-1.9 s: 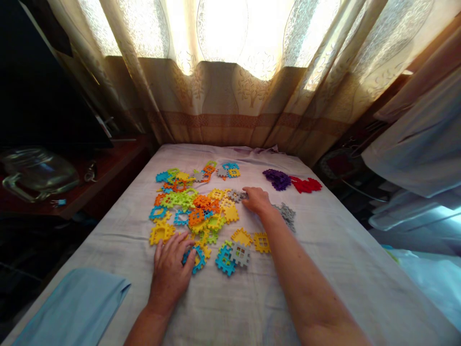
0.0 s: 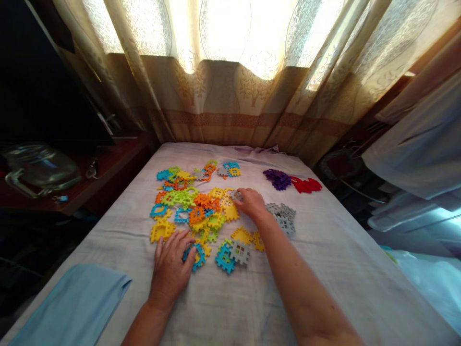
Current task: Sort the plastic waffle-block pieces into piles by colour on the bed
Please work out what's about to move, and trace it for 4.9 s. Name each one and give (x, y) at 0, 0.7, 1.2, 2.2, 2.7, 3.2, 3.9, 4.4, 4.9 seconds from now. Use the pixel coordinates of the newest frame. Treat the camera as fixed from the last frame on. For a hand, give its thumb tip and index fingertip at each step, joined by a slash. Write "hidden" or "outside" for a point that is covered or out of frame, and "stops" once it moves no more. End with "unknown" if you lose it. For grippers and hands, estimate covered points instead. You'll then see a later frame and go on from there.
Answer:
grey waffle piece: (236, 196) (290, 214) hidden hidden hidden hidden hidden hidden hidden
grey waffle piece: (223, 172) (223, 172) (223, 172) (244, 181) (272, 203) hidden hidden hidden hidden
grey waffle piece: (200, 175) (200, 175) (200, 175) (200, 175) (200, 175) (200, 175) (234, 185) hidden hidden
pile of grey waffle pieces: (283, 217) (283, 217) (283, 217) (283, 217) (283, 217) (283, 217) (283, 217) (275, 217) (266, 204)
left hand: (192, 248)/(194, 242) (179, 234)/(180, 228) (157, 218)/(159, 214) (161, 219)/(162, 215) stops
right hand: (236, 200)/(237, 193) (283, 217)/(285, 209) (225, 182)/(225, 171) (248, 185)/(249, 182) (276, 199)/(275, 198) (204, 179)/(202, 172) (230, 188)/(230, 182) (273, 225)/(278, 207) (261, 215)/(268, 196)

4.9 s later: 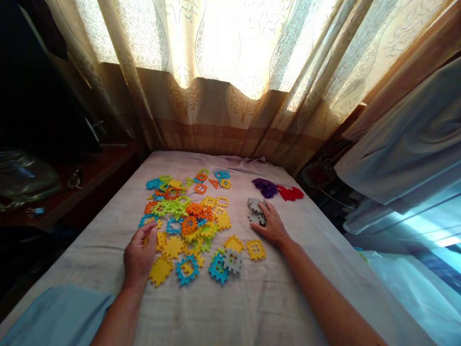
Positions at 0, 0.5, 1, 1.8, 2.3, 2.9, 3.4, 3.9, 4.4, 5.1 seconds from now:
pile of grey waffle pieces: (256, 211) (238, 188) (239, 183) (243, 190) stops
yellow window waffle piece: (255, 250) (255, 250) (255, 250) (255, 250) (255, 250) (255, 250) (255, 250) (255, 250) (224, 243) (229, 240)
blue arch waffle piece: (187, 270) (187, 270) (187, 270) (187, 270) (187, 270) (187, 270) (187, 270) (187, 270) (187, 274) (176, 270)
bunch of blue and yellow waffle pieces: (223, 179) (223, 179) (223, 179) (209, 186) (216, 192) stops
bunch of mixed-colour waffle pieces: (161, 184) (161, 184) (161, 184) (161, 184) (161, 185) (172, 208) (172, 208) (172, 208) hidden hidden
left hand: (154, 229)/(155, 224) (154, 230)/(155, 226) (154, 230)/(155, 228) (149, 230)/(150, 227) (140, 232)/(139, 225) (141, 230)/(135, 222) (143, 231)/(137, 223) (150, 229)/(147, 221) (187, 271)/(171, 240) (173, 254)/(174, 239)
right hand: (252, 222)/(257, 204) (235, 194)/(241, 183) (234, 182)/(240, 175) (203, 193)/(207, 191) (149, 187)/(157, 177) (184, 181)/(186, 182) (179, 195)/(180, 192) (252, 230)/(253, 217) (229, 228)/(223, 219) (232, 247)/(224, 234)

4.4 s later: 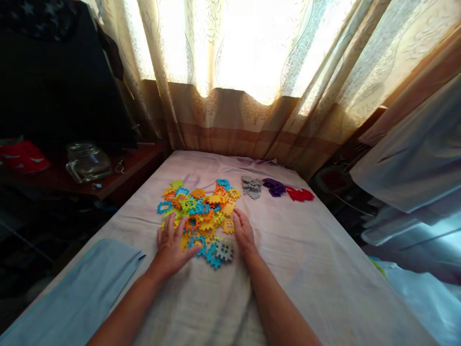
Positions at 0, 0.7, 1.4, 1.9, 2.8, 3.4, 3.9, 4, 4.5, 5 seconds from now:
yellow window waffle piece: (229, 226) (234, 225) (261, 218) (259, 215) hidden hidden hidden hidden hidden hidden
solid yellow waffle piece: hidden hidden hidden (209, 225) (252, 213) (258, 215) (262, 216) hidden hidden hidden
solid yellow waffle piece: hidden hidden (230, 207) (230, 207) (230, 207) (230, 207) (232, 207) (241, 208) (261, 216) (262, 216)
blue arch waffle piece: (197, 245) (189, 237) stops
left hand: (197, 244)/(186, 219) (187, 228)/(189, 217) (165, 218)/(162, 211) (167, 217)/(166, 212) stops
right hand: (234, 215)/(231, 209) (236, 232)/(230, 221) (261, 222)/(266, 217) (210, 231)/(211, 221) (255, 219)/(256, 214) (242, 213)/(240, 206) (233, 213)/(234, 207) (241, 213)/(243, 208) (261, 215)/(261, 211) (220, 219)/(221, 210)

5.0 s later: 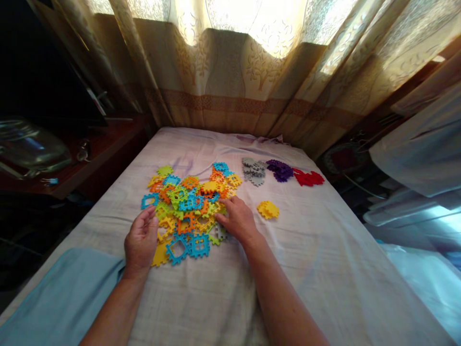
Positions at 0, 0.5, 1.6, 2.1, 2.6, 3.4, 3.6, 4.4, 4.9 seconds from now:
yellow waffle piece: (220, 207) (217, 207) (271, 210) (271, 210) (271, 210) hidden hidden hidden hidden
solid yellow waffle piece: hidden hidden hidden (216, 213) (217, 212) (253, 204) (239, 204) (241, 213) (262, 205)
green window waffle piece: hidden hidden hidden hidden hidden (240, 210) (222, 207) (166, 258) (166, 258)
solid green waffle piece: hidden hidden hidden (228, 226) (232, 229) (240, 236) stops
right hand: (218, 213)/(219, 201) (213, 214)/(214, 212) (216, 230)/(211, 214) (228, 225)/(225, 220) (220, 219)/(223, 218) (258, 206)/(259, 205) (246, 210)/(248, 206) (253, 214)/(250, 212) (267, 202)/(266, 200)

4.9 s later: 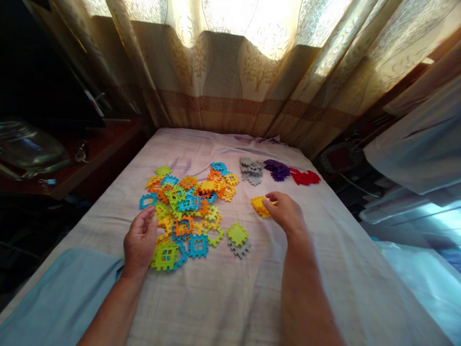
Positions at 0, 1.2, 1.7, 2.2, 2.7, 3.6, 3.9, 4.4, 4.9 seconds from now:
yellow waffle piece: (212, 222) (268, 206) (267, 205) hidden hidden hidden hidden hidden hidden
yellow waffle piece: hidden hidden (198, 228) (197, 231) (198, 233) (265, 204) hidden hidden hidden
orange frame waffle piece: (183, 226) (183, 226) (183, 226) (183, 226) (183, 226) (195, 231) (229, 245) stops
blue frame waffle piece: hidden hidden hidden hidden hidden hidden (188, 234) (199, 231) hidden
left hand: (156, 217)/(154, 208) (156, 217)/(153, 208) (155, 218)/(153, 209) (155, 219)/(154, 209) (155, 218)/(154, 209) (185, 239)/(190, 233) (172, 232)/(180, 228) (177, 235)/(173, 222) (170, 233)/(170, 219)
right hand: (264, 201)/(264, 199) (271, 205)/(269, 205) (217, 217)/(215, 220) (203, 227)/(203, 227) (198, 241)/(202, 227) (274, 199)/(273, 197) (214, 214)/(209, 213) (206, 234)/(207, 235) (184, 240)/(187, 228)

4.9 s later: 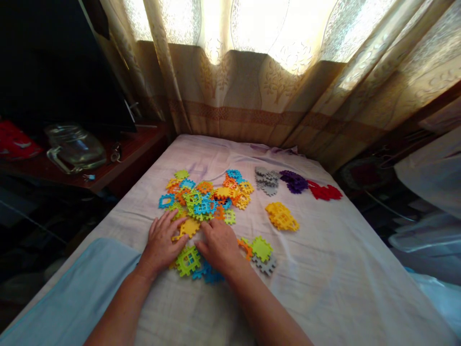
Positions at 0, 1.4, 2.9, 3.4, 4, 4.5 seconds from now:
yellow waffle piece: (189, 228) (288, 224) hidden hidden hidden hidden
yellow frame waffle piece: hidden (197, 247) (276, 221) (288, 225) hidden hidden
solid yellow waffle piece: hidden hidden (173, 263) (206, 221) (268, 218) (264, 219)
left hand: (185, 234)/(185, 220) (203, 253)/(187, 222) (169, 258)/(170, 253) (196, 216)/(197, 215) (257, 215)/(260, 210) (179, 222)/(179, 214)
right hand: (198, 243)/(202, 231) (268, 238)/(262, 235) (286, 214)/(278, 211) (307, 209)/(300, 204) (310, 208)/(301, 204) (286, 208)/(279, 206)

